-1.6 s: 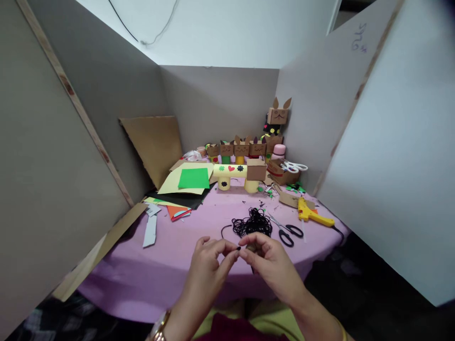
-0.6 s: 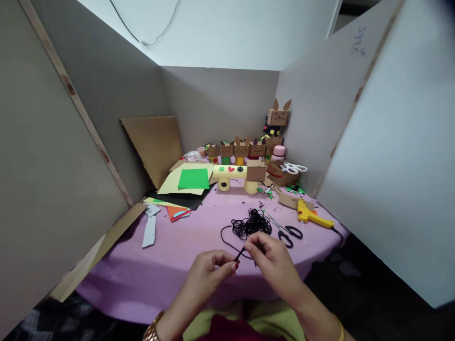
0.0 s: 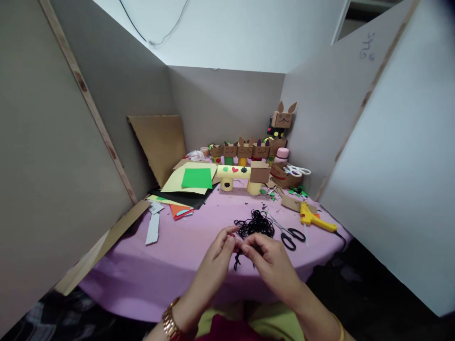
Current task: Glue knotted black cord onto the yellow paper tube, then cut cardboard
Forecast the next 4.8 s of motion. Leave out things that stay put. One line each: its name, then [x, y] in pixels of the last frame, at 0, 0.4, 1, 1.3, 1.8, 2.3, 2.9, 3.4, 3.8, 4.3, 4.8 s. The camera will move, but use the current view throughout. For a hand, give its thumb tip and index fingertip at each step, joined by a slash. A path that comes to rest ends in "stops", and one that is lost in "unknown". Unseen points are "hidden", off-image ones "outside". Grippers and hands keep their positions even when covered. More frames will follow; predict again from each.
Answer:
short knotted black cord: [237, 258] [241, 252] [242, 253] [244, 259] [244, 259] [243, 255] [243, 262] [242, 264] [240, 267] [240, 262] [237, 259]
left hand: [234, 234]/[240, 229] [241, 238]/[248, 247] [242, 245]/[241, 261] [245, 250]/[241, 266] [245, 252]/[243, 264] [244, 249]/[240, 262] [246, 251]/[239, 266] [245, 252]/[243, 264] [246, 254]/[247, 268] [246, 253]/[245, 265] [242, 252]/[240, 256]
right hand: [244, 246]/[244, 255] [246, 246]/[246, 256] [246, 248]/[246, 258] [245, 251]/[245, 261] [244, 251]/[245, 260] [247, 249]/[241, 248] [244, 255]/[243, 257] [245, 255]/[243, 260] [244, 254]/[244, 260] [248, 246]/[244, 251] [236, 268]/[238, 279]

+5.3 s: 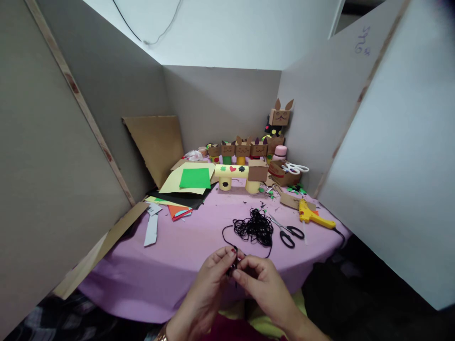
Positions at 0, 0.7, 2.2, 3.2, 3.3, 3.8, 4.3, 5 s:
short knotted black cord: [234, 262] [242, 256] [242, 259] [241, 265] [239, 266] [245, 260] stops
left hand: [240, 252]/[240, 258] [245, 255]/[240, 274] [242, 253]/[240, 271] [253, 267]/[251, 268] [251, 268]/[252, 260] [245, 264]/[248, 282] [248, 262]/[248, 284] [246, 260]/[245, 283]
right hand: [231, 271]/[235, 280] [248, 254]/[246, 258] [249, 253]/[244, 247] [247, 256]/[248, 266] [246, 257]/[247, 266] [248, 257]/[249, 266] [247, 256]/[247, 267] [249, 257]/[245, 259]

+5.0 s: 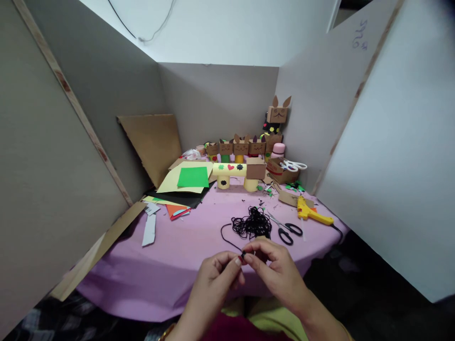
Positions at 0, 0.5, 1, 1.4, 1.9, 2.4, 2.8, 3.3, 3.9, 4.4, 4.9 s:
short knotted black cord: [243, 256] [243, 255] [241, 255] [231, 256] [229, 261] [225, 256] [230, 260] [232, 260] [232, 254] [237, 254] [249, 281]
left hand: [243, 258]/[243, 281] [243, 258]/[244, 279] [242, 257]/[245, 275] [235, 248]/[240, 249] [234, 245]/[238, 245] [228, 244]/[231, 249] [237, 249]/[238, 246] [233, 248]/[234, 250] [233, 248]/[234, 255] [237, 254]/[238, 268] [248, 283]/[248, 306]
right hand: [246, 255]/[243, 258] [245, 255]/[242, 254] [247, 253]/[245, 260] [231, 273]/[232, 268] [224, 278]/[230, 286] [232, 275]/[224, 286] [222, 278]/[226, 281] [235, 279]/[241, 294] [244, 270]/[249, 283] [255, 259]/[255, 269] [238, 264]/[242, 273]

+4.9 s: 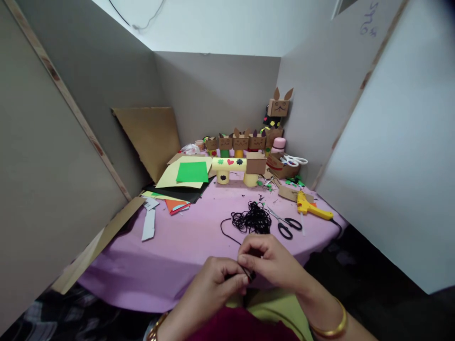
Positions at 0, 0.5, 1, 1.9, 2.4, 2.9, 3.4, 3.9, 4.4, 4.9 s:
short knotted black cord: [249, 275] [240, 254] [240, 253] [229, 254] [232, 250] [234, 251] [239, 252] [240, 256] [244, 263] [242, 260]
left hand: [248, 277]/[247, 299] [240, 258]/[242, 271] [242, 257]/[244, 264] [230, 249]/[234, 249] [235, 249]/[238, 254] [235, 249]/[239, 253] [240, 256]/[245, 262] [245, 259]/[245, 271] [249, 262]/[249, 278] [232, 248]/[239, 249]
right hand: [238, 258]/[242, 268] [243, 258]/[240, 266] [258, 240]/[258, 244] [240, 255]/[241, 262] [245, 253]/[239, 251] [245, 255]/[243, 255] [241, 253]/[240, 257] [241, 258]/[243, 253] [242, 261]/[243, 256] [246, 250]/[248, 247]

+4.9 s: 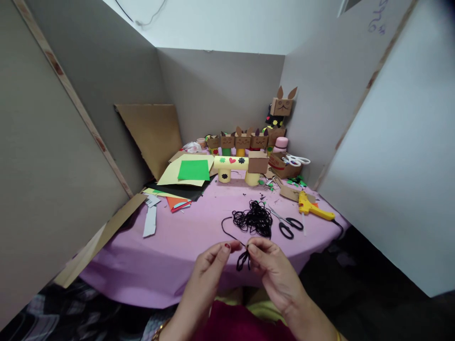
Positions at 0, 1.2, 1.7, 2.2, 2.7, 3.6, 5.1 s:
short knotted black cord: [243, 258] [238, 274] [235, 264] [231, 263] [231, 281] [240, 266] [236, 262]
left hand: [233, 246]/[240, 247] [246, 264]/[246, 271] [240, 253]/[237, 261] [235, 246]/[230, 254] [239, 263]/[239, 274] [243, 267]/[243, 275] [242, 264]/[238, 276]
right hand: [247, 248]/[249, 245] [241, 260]/[243, 256] [241, 265]/[238, 257] [242, 260]/[243, 265] [243, 258]/[237, 266] [239, 253]/[246, 262] [244, 240]/[244, 245]

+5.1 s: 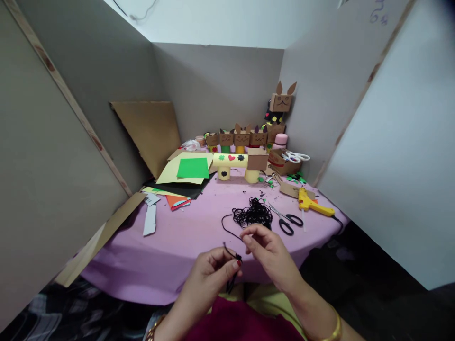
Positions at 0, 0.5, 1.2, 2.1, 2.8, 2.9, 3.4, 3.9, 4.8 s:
short knotted black cord: [236, 260] [238, 267] [239, 263] [242, 261] [246, 265] [246, 267] [250, 273] [245, 267] [239, 262]
left hand: [243, 262]/[239, 273] [247, 272]/[247, 277] [247, 264]/[243, 270] [248, 263]/[240, 275] [248, 270]/[242, 281] [249, 272]/[243, 282] [250, 277]/[244, 291] [244, 273]/[246, 283] [240, 266]/[241, 270]
right hand: [244, 238]/[244, 243] [244, 269]/[246, 269] [240, 261]/[246, 267] [245, 258]/[248, 264] [250, 248]/[243, 245] [248, 257]/[235, 247] [245, 264]/[246, 273] stops

